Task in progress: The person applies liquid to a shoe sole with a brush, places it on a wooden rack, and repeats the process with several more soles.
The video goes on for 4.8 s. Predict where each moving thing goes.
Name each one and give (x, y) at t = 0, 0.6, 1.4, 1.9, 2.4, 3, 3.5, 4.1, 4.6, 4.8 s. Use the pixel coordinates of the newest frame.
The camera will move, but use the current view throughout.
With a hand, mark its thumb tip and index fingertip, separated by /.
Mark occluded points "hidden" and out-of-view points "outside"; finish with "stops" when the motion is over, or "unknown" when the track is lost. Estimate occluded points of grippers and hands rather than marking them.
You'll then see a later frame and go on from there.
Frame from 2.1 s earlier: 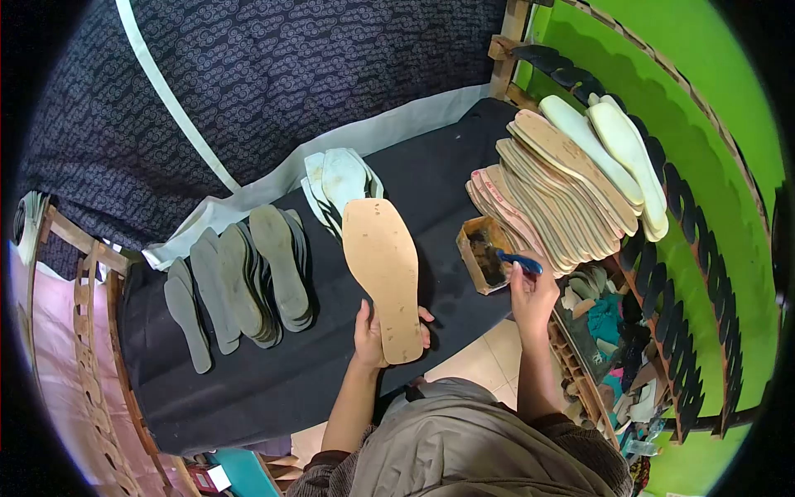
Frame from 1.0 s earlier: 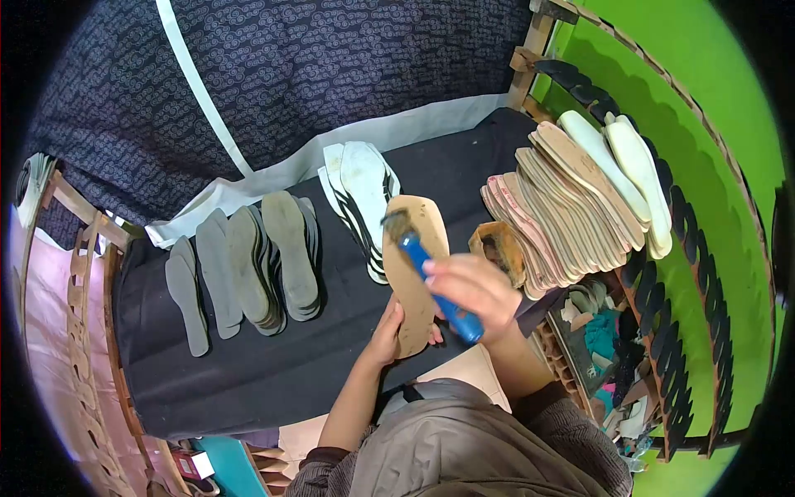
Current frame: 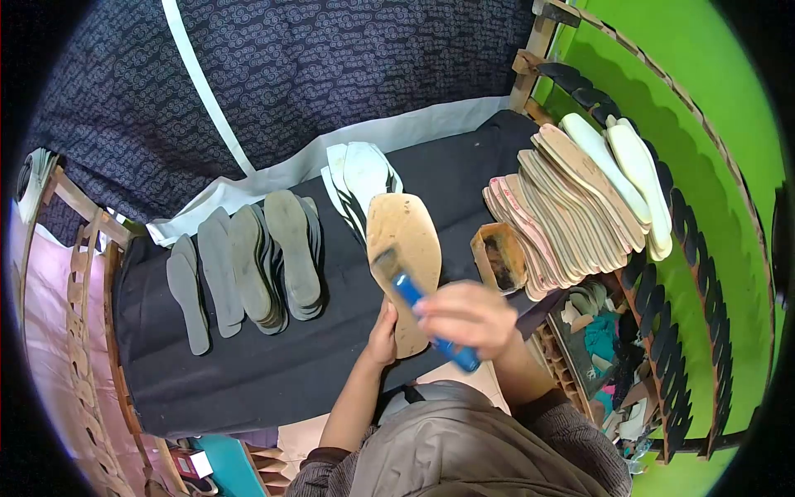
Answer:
blue-handled brush: (425, 309) (422, 308) (436, 291) (414, 327) (396, 346) (410, 356) (412, 366) (405, 364) (412, 354) (428, 303)
tan shoe sole: (406, 273) (398, 272) (381, 271) (367, 269) (349, 270) (334, 275) (333, 277) (352, 273) (359, 271) (378, 270)
left hand: (387, 300)/(400, 279) (385, 303)/(409, 281) (360, 295)/(402, 287) (358, 293)/(391, 275) (339, 294)/(375, 265) (323, 299)/(357, 268) (322, 300)/(356, 269) (341, 296)/(383, 275) (351, 295)/(396, 278) (355, 296)/(400, 283)
right hand: (432, 347)/(426, 320) (427, 331)/(421, 317) (433, 310)/(433, 291) (414, 344)/(412, 330) (404, 354)/(395, 341) (427, 363)/(410, 362) (430, 373)/(413, 367) (421, 363)/(403, 364) (420, 363)/(408, 358) (431, 318)/(426, 306)

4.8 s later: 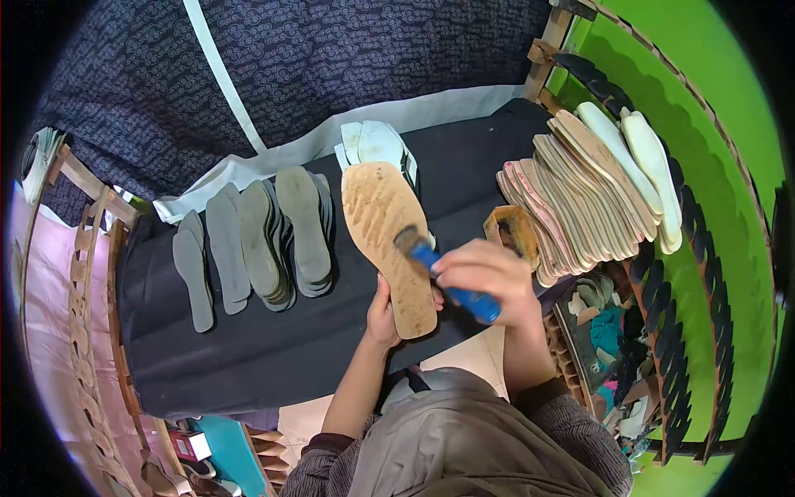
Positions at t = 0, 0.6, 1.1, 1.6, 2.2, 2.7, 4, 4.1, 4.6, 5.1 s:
blue-handled brush: (447, 275) (444, 251) (416, 268) (419, 299) (535, 251) (517, 263) hidden hidden hidden hidden
tan shoe sole: (391, 246) (410, 249) (408, 247) (405, 245) (402, 247) (398, 250) (114, 260) (99, 245) (85, 209) (87, 211)
left hand: (367, 271)/(414, 260) (394, 282)/(423, 263) (400, 279)/(417, 263) (393, 281)/(408, 265) (383, 269)/(424, 256) (381, 264)/(416, 247) (121, 333)/(118, 317) (111, 325)/(109, 312) (114, 322)/(114, 312) (121, 339)/(122, 329)
right hand: (449, 291)/(445, 277) (453, 270)/(441, 256) (425, 295)/(414, 282) (432, 319)/(418, 304) (542, 274)/(539, 245) (531, 276)/(518, 260) (133, 295)/(126, 254) (112, 276)/(107, 238) (89, 228)/(88, 202) (89, 224)/(93, 203)

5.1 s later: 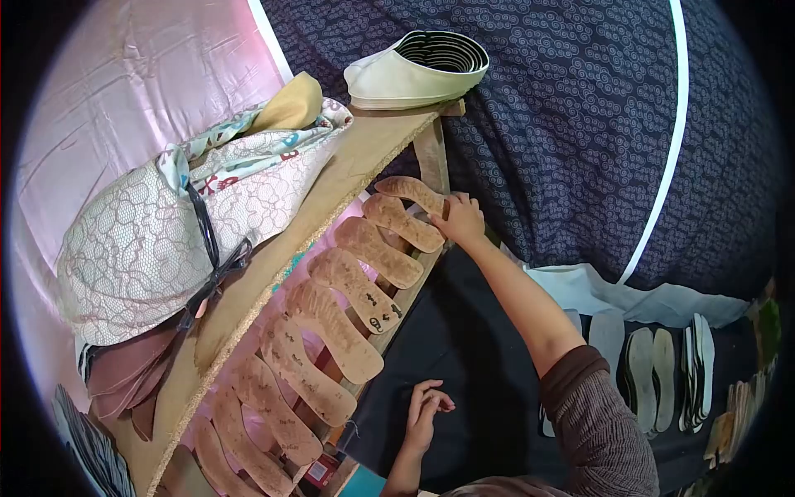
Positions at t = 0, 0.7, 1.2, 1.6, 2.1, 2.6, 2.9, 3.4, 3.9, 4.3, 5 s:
tan shoe sole with gray back: hidden (561, 366) (560, 368) (634, 393) (706, 427) (705, 427) (707, 433) (707, 431) (706, 431) (707, 428) (693, 419)
left hand: (435, 396)/(439, 383) (563, 412)/(551, 391) (562, 416)/(553, 380) (641, 444)/(648, 402) (704, 442)/(709, 432) (703, 444)/(706, 431) (708, 448)/(707, 433) (706, 448)/(708, 432) (705, 448)/(706, 433) (704, 447)/(707, 433) (691, 437)/(687, 423)
right hand: (432, 218)/(450, 200) (596, 427)/(609, 406) (645, 474)/(660, 459) (684, 471)/(695, 457) unknown

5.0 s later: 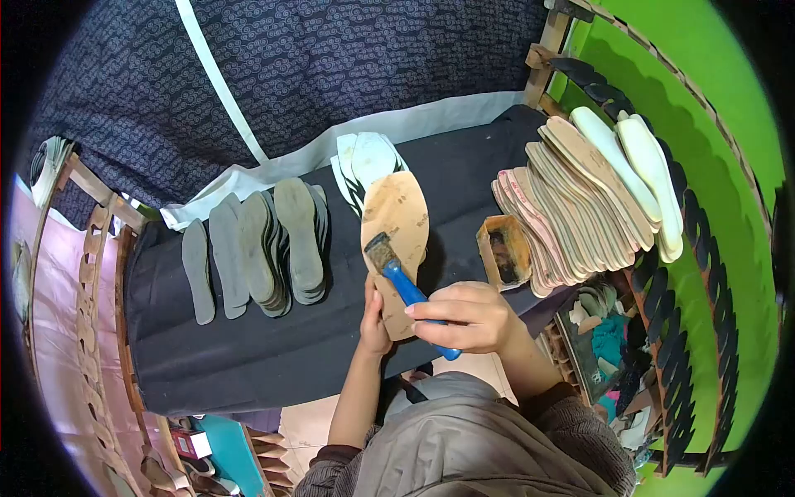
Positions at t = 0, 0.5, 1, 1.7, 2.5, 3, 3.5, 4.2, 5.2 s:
blue-handled brush: (411, 296) (428, 286) (410, 291) (400, 264) (392, 297) (415, 235) (399, 278) (425, 259) (393, 304)
tan shoe sole with gray back: (395, 253) (391, 255) (376, 252) (393, 254) (381, 249) (386, 253) (380, 251) (375, 250) (363, 253)
left hand: (360, 286)/(368, 265) (369, 289)/(369, 264) (357, 287)/(360, 262) (377, 294)/(379, 264) (371, 293)/(373, 263) (371, 304)/(389, 267) (346, 288)/(355, 267) (363, 295)/(366, 259) (355, 289)/(351, 259)
right hand: (434, 334)/(421, 328) (434, 323)/(429, 315) (423, 331)/(415, 321) (410, 305)/(403, 293) (409, 328)/(393, 316) (423, 275)/(413, 259) (416, 306)/(402, 300) (431, 290)/(425, 279) (408, 336)/(398, 329)

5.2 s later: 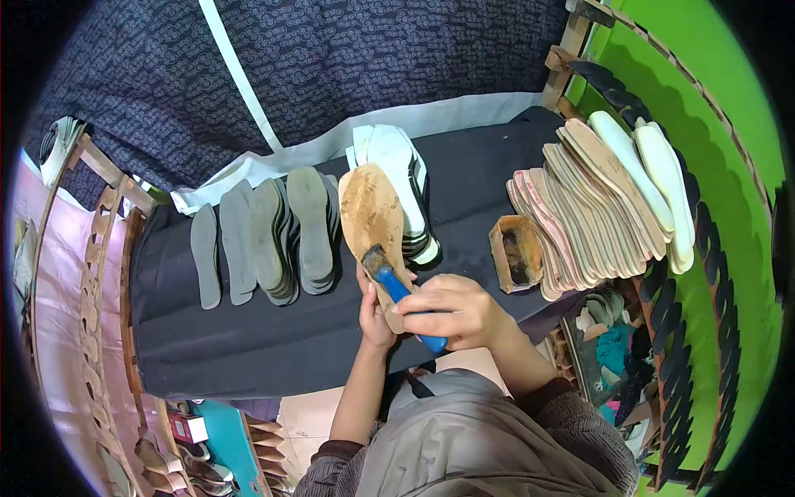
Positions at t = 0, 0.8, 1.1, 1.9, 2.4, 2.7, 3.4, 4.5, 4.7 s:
blue-handled brush: (404, 298) (408, 299) (410, 297) (404, 337) (417, 320) (418, 324) (423, 334) (405, 326) (416, 337)
tan shoe sole with gray back: (375, 245) (372, 245) (371, 244) (355, 246) (352, 248) (348, 249) (346, 253) (358, 254) (363, 248)
left hand: (365, 281)/(362, 251) (362, 283)/(362, 252) (357, 281)/(355, 253) (351, 283)/(350, 254) (349, 283)/(352, 254) (347, 285)/(355, 255) (340, 284)/(345, 256) (354, 286)/(350, 256) (361, 285)/(356, 257)
right hand: (416, 332)/(408, 324) (418, 329)/(412, 320) (421, 329)/(416, 319) (420, 359)/(407, 353) (433, 338)/(417, 331) (435, 338)/(420, 337) (432, 354)/(426, 345) (420, 349)/(407, 344) (434, 355)/(421, 353)

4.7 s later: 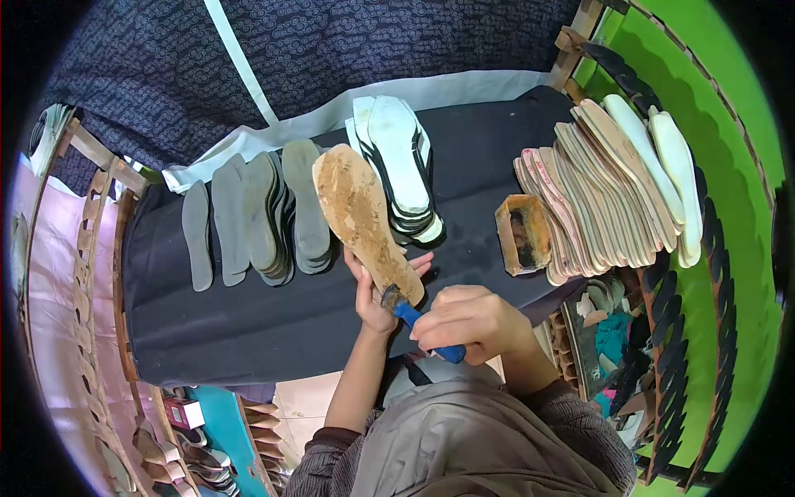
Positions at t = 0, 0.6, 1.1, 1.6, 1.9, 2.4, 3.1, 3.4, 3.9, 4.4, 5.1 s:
blue-handled brush: (422, 324) (435, 290) (453, 261) (475, 255) (489, 220) (477, 250) (479, 212) (549, 238) (530, 256) (519, 268) hidden
tan shoe sole with gray back: (363, 225) (368, 225) (389, 223) (400, 229) (405, 228) (404, 228) (412, 233) (396, 224) (385, 225) (295, 262) (146, 402)
left hand: (360, 265)/(355, 235) (358, 263)/(357, 231) (374, 266)/(386, 229) (381, 269)/(399, 236) (380, 273)/(400, 238) (379, 273)/(401, 237) (388, 272)/(408, 238) (372, 266)/(392, 234) (368, 261)/(383, 229) (284, 296)/(292, 259) (159, 416)/(155, 408)
right hand: (441, 345)/(427, 342) (441, 315)/(437, 306) (457, 287)/(456, 278) (473, 274)/(475, 266) (490, 246)/(491, 236) (477, 273)/(477, 258) (479, 232)/(479, 226) (552, 255)/(553, 242) (535, 271)/(528, 254) (562, 279)/(556, 249) (182, 430)/(156, 390)

